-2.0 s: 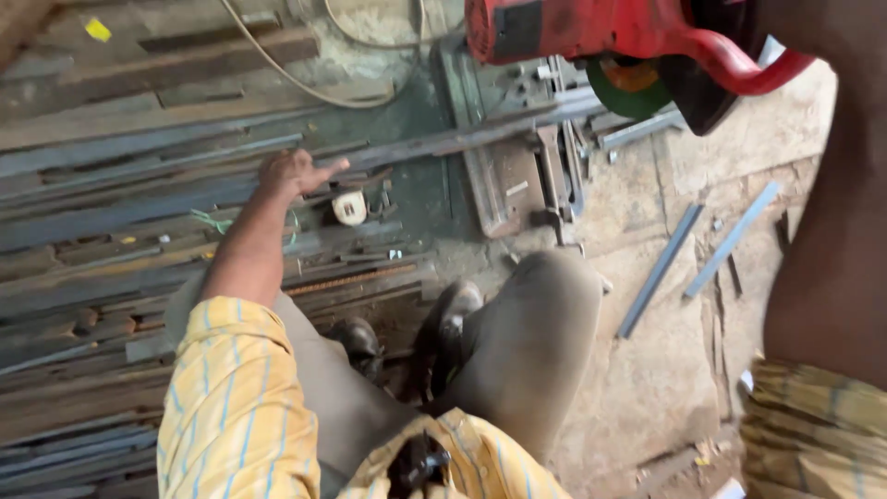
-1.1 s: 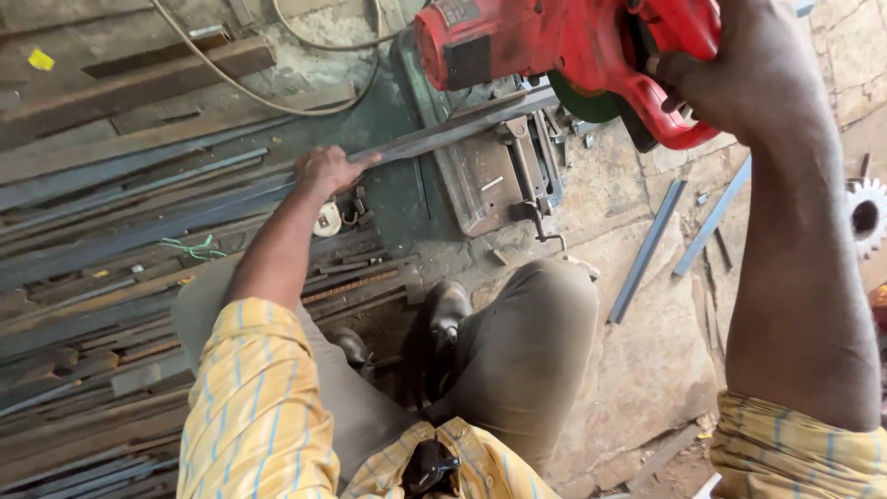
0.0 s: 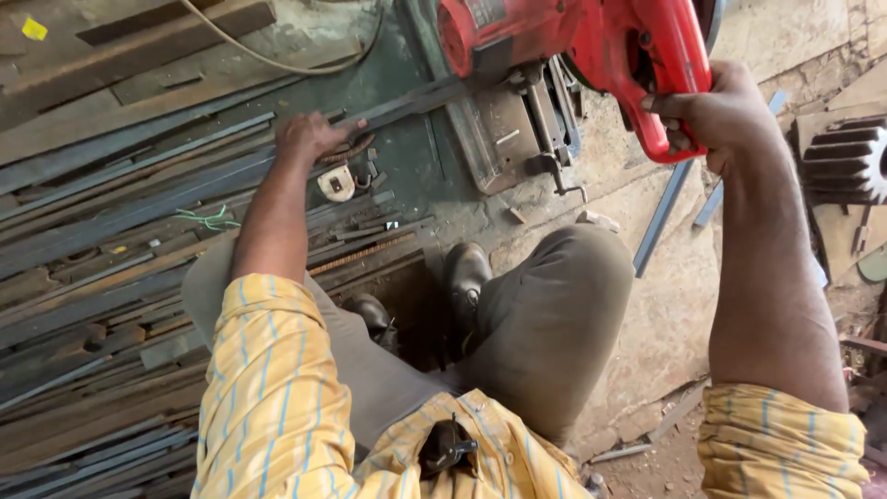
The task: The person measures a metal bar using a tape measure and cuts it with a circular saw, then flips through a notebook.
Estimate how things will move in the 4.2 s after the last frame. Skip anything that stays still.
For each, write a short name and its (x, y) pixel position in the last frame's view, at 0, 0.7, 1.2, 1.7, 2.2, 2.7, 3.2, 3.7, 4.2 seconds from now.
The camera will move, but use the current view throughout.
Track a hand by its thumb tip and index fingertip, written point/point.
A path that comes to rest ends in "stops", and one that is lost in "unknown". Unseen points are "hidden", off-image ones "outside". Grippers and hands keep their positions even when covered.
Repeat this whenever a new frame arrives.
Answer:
red circular chop saw: (596, 49) (594, 46) (589, 30) (586, 5) outside outside outside outside (554, 12)
long grey metal bar: (319, 136) (315, 132) (264, 189) (264, 189) (264, 189) (264, 189) (265, 159) (259, 158) (251, 162)
left hand: (365, 123)/(321, 127) (363, 114)/(318, 124) (408, 35)/(384, 18) (489, 44)/outside (479, 45)/outside (459, 61)/outside (333, 172)/(298, 112) stops
right hand: (649, 106)/(662, 97) (646, 101)/(658, 94) (633, 101)/(639, 81) (623, 103)/(626, 76) (612, 105)/(616, 82) (615, 102)/(619, 82) (614, 103)/(617, 80) (612, 103)/(616, 83) (588, 135)/(594, 116)

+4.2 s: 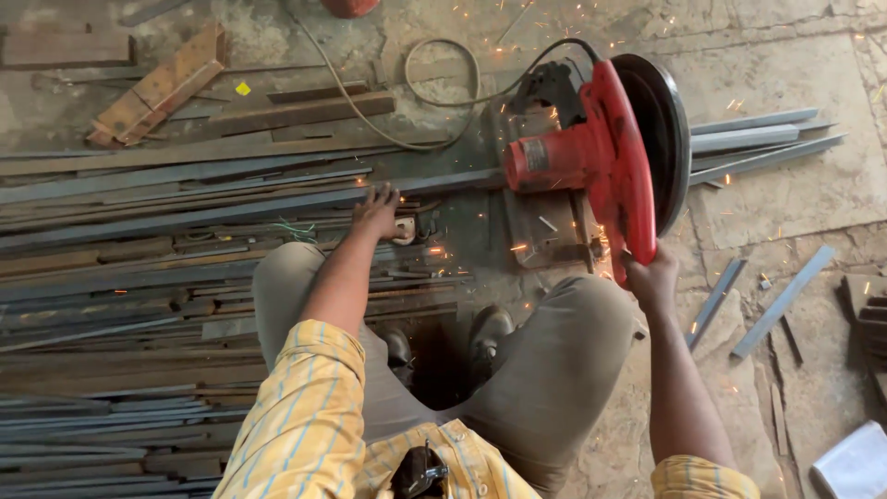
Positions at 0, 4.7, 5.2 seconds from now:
long grey metal bar: (353, 195) (439, 175) (439, 175)
left hand: (408, 239)/(396, 189) (404, 253)/(424, 244) (427, 242)/(415, 228)

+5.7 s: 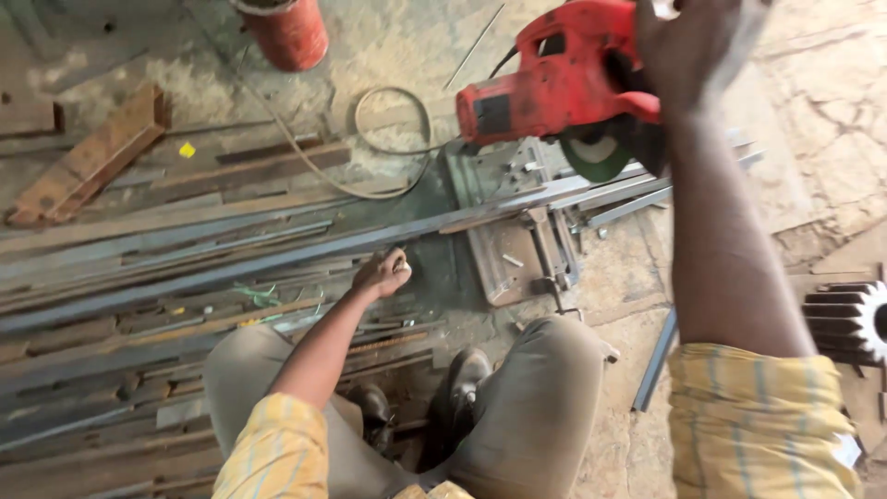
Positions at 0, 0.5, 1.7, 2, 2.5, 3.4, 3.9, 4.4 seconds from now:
red circular chop saw: (568, 90) (589, 68) (557, 147) stops
white tape measure: (399, 265) (379, 227) (424, 270) (408, 269) (356, 254) (368, 242) (369, 241) (356, 252)
left hand: (406, 267)/(403, 257) (373, 204)/(381, 203) (448, 296)/(447, 259) (430, 286)/(428, 259) (375, 258)/(370, 250) (374, 241)/(372, 240) (377, 240)/(371, 240) (370, 252)/(359, 246)
right hand: (643, 6)/(669, 11) (645, 16)/outside (445, 275)/(442, 273) (577, 220)/(561, 238) (651, 288)/(639, 277) (555, 333)/(579, 308) (557, 331)/(579, 307) (517, 229)/(519, 221)

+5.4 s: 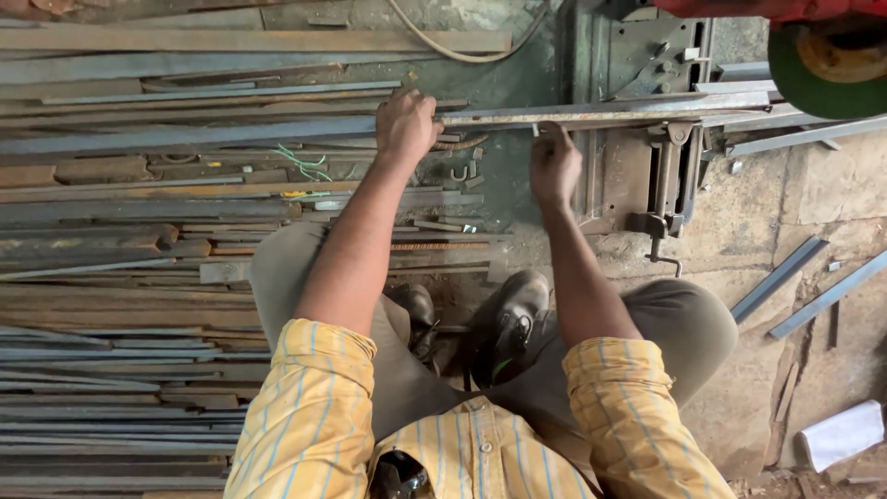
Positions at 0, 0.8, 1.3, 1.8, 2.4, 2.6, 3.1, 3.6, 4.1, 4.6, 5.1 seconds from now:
right hand: (547, 142)/(544, 127) (537, 147)/(544, 117) (541, 141)/(550, 130) (532, 140)/(538, 133) (531, 144)/(538, 133) (537, 137)/(549, 135) (532, 137)/(538, 128) (531, 132)/(544, 116) (536, 135)/(542, 115) (544, 126)/(545, 118) (535, 123)/(536, 119)

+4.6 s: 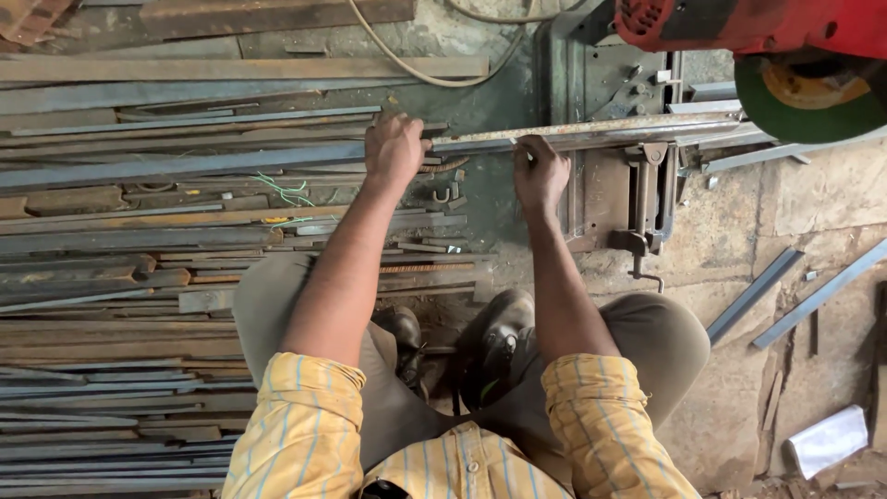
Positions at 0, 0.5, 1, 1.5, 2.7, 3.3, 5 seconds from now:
long grey metal bar: (353, 152) (353, 152) (353, 152) (353, 152) (353, 152) (353, 152) (453, 132)
white chalk stick: (514, 141) (507, 139) hidden hidden (508, 143) hidden (575, 186)
left hand: (429, 143)/(417, 133) (428, 136)/(417, 135) (430, 144)/(419, 137) (429, 140)/(417, 133) (432, 139)/(421, 132) (433, 142)/(420, 135) (475, 166)/(444, 136)
right hand: (522, 148)/(523, 140) (514, 145)/(514, 141) (523, 157)/(524, 159) (557, 176)/(550, 160) (518, 148)/(516, 142) (521, 159)/(522, 163) unknown

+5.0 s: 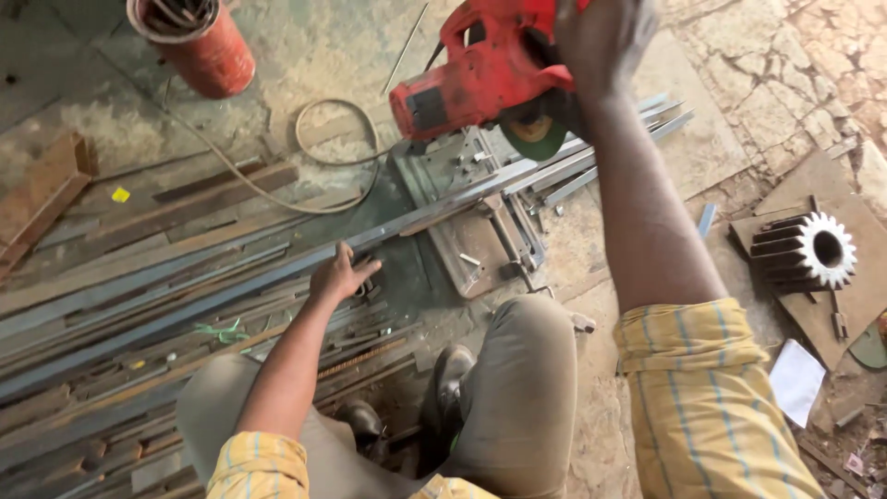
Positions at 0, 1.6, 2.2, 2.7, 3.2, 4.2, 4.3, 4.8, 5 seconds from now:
red circular chop saw: hidden hidden hidden (512, 121) (518, 153) (520, 152) (519, 151) (524, 151) (528, 153)
long grey metal bar: (346, 247) (317, 257) (309, 257) (304, 262) (303, 261) (303, 260) (303, 257) (300, 262) (294, 266)
left hand: (378, 267)/(348, 255) (250, 299)/(243, 289) (248, 292)/(246, 271) (242, 294)/(236, 288) (240, 294)/(234, 285) (240, 294)/(238, 283) stops

